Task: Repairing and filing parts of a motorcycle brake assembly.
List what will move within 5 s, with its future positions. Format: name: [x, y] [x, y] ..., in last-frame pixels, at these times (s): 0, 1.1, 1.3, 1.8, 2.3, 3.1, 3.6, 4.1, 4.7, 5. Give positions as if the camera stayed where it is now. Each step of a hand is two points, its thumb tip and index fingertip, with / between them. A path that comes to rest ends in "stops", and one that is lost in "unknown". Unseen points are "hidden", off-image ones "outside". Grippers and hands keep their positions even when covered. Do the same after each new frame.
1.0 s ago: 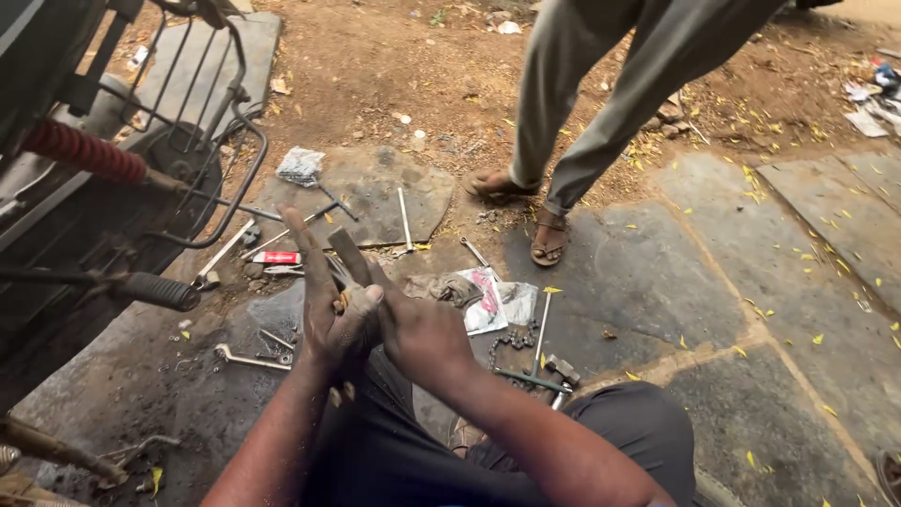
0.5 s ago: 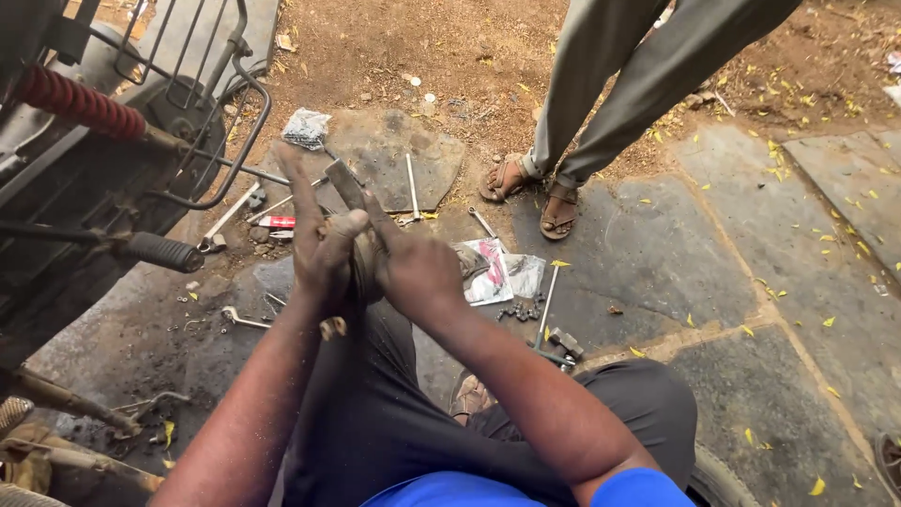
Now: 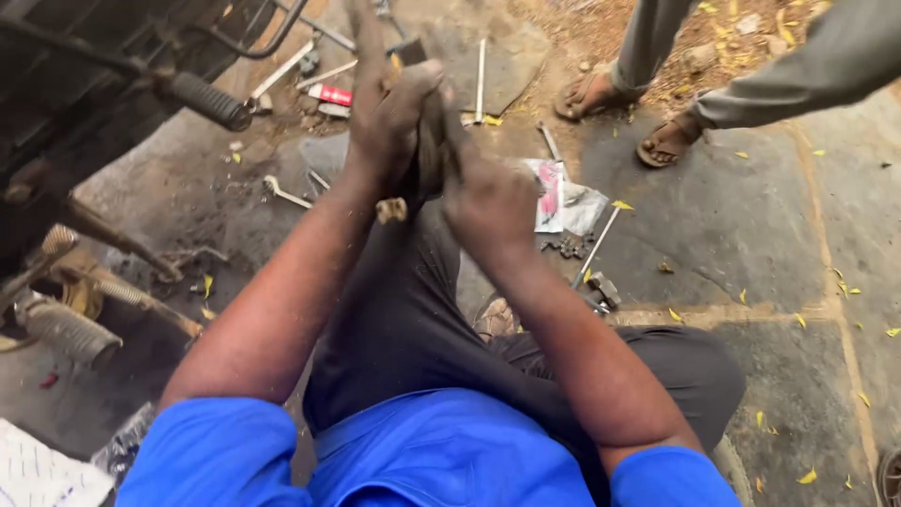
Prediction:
flat metal file: [427, 87] [450, 63] [443, 89] [447, 54] [442, 82] [444, 62] [438, 103] [450, 74] [453, 98] [445, 108]
round drum brake plate with shoes and lever: [420, 141] [433, 141] [435, 147] [438, 151] [442, 153] [440, 143] [439, 161] [448, 163] [447, 170] [435, 161]
left hand: [431, 69]/outside [452, 91]/[418, 12] [458, 98]/[389, 2] [470, 118]/[391, 8] [470, 120]/[387, 11] [482, 148]/[400, 24] [482, 189]/[396, 51] [496, 222]/[423, 84] [507, 250]/[455, 111] [497, 215]/[411, 85]
right hand: [451, 151]/[452, 81] [462, 128]/[466, 100] [462, 147]/[468, 110] [457, 134]/[472, 94] [465, 146]/[473, 128] [458, 113]/[463, 49] [463, 158]/[463, 98] [472, 137]/[477, 83] [478, 155]/[479, 95] [471, 167]/[476, 99]

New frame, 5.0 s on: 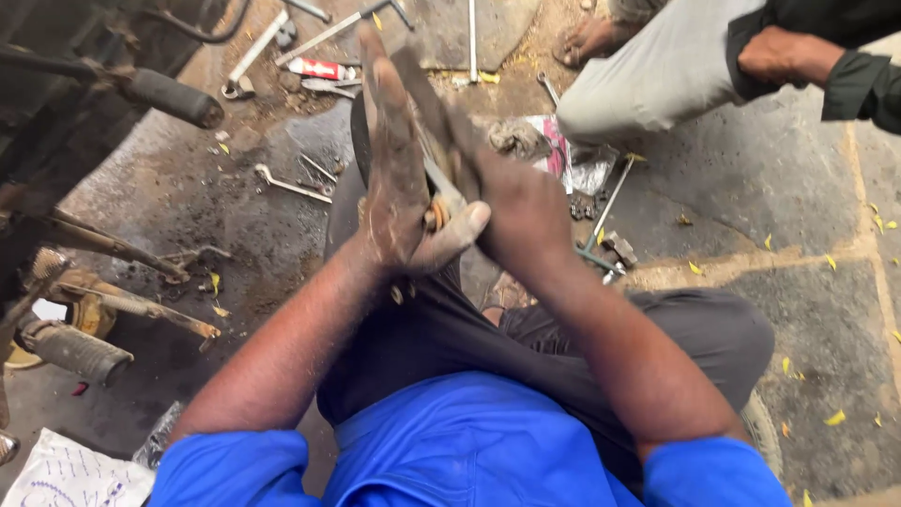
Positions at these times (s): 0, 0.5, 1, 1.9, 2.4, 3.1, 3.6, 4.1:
flat metal file: [427, 101] [407, 50] [399, 47] [508, 151] [505, 162] [500, 142] [464, 102] [455, 73]
round drum brake plate with shoes and lever: [417, 166] [404, 134] [388, 88] [421, 111] [426, 111] [440, 107] [429, 122] [432, 114]
left hand: [489, 216]/[381, 89] [429, 100]/outside [387, 21]/[387, 7] [405, 9]/[400, 57] outside/[413, 42] [438, 1]/[450, 16] [441, 15]/outside [449, 15]/outside
right hand: [460, 162]/[459, 90] [439, 148]/[437, 77] [419, 116]/[402, 36] [513, 184]/[508, 166] [511, 195]/[503, 183] [506, 202]/[499, 175] [485, 149]/[486, 75] [476, 124]/[472, 50]

